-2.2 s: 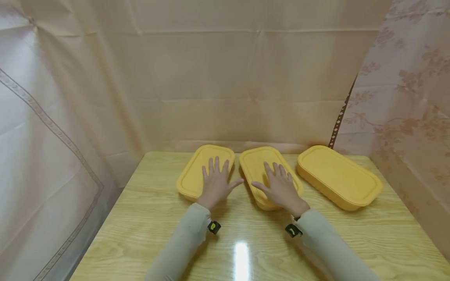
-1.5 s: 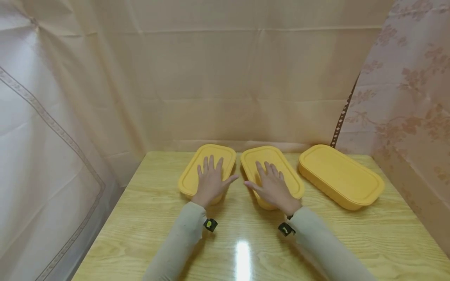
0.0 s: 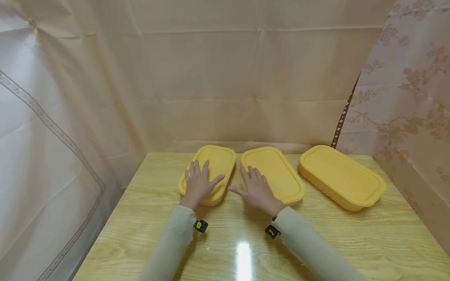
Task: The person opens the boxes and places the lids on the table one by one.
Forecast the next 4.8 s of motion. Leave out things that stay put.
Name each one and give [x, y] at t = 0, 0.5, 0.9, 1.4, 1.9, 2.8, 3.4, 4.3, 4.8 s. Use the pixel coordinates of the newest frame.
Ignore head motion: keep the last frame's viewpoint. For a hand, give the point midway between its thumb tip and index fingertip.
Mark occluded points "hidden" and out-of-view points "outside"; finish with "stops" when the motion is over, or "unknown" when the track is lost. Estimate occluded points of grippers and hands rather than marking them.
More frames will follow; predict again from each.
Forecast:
left hand: [216, 168] [211, 169] [206, 170] [202, 171] [197, 172] [191, 172] stops
right hand: [236, 176] [229, 177] [227, 178] [224, 181] [224, 184] [223, 185] [222, 184] [216, 187] [216, 187]

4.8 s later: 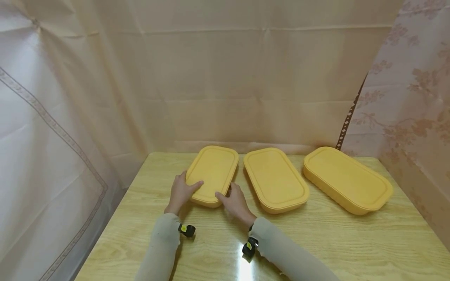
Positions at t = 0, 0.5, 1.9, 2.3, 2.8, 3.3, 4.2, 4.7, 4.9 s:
yellow plastic lid: [212, 173] [212, 173] [199, 166] [195, 165] stops
yellow plastic box: [207, 205] [206, 204] [198, 196] [194, 197] stops
left hand: [195, 176] [195, 176] [183, 172] [179, 173] stops
right hand: [218, 188] [219, 188] [210, 180] [206, 180] stops

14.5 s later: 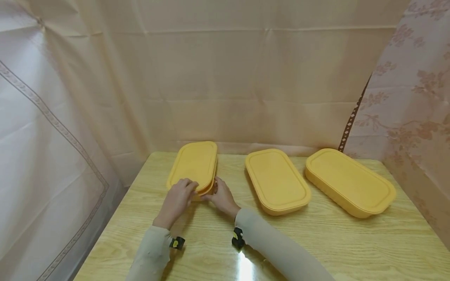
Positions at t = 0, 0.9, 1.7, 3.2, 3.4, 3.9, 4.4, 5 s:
yellow plastic lid: [193, 165] [191, 158] [186, 154] [172, 153] [170, 154] [166, 154] [163, 156] [162, 160]
left hand: [198, 189] [190, 182] [182, 176] [164, 171] [161, 171] [154, 171] [150, 170] [147, 172]

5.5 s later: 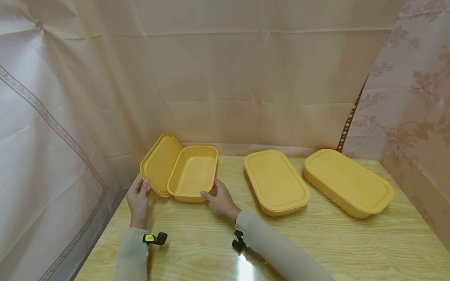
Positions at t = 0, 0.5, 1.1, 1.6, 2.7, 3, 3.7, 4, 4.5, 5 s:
yellow plastic lid: [161, 164] [160, 165] [158, 167] [156, 168] [155, 169] [154, 170] [153, 173] [153, 174] stops
left hand: [148, 176] [147, 179] [144, 183] [143, 185] [139, 186] [138, 187] [135, 192] [138, 195] [137, 199] [137, 203]

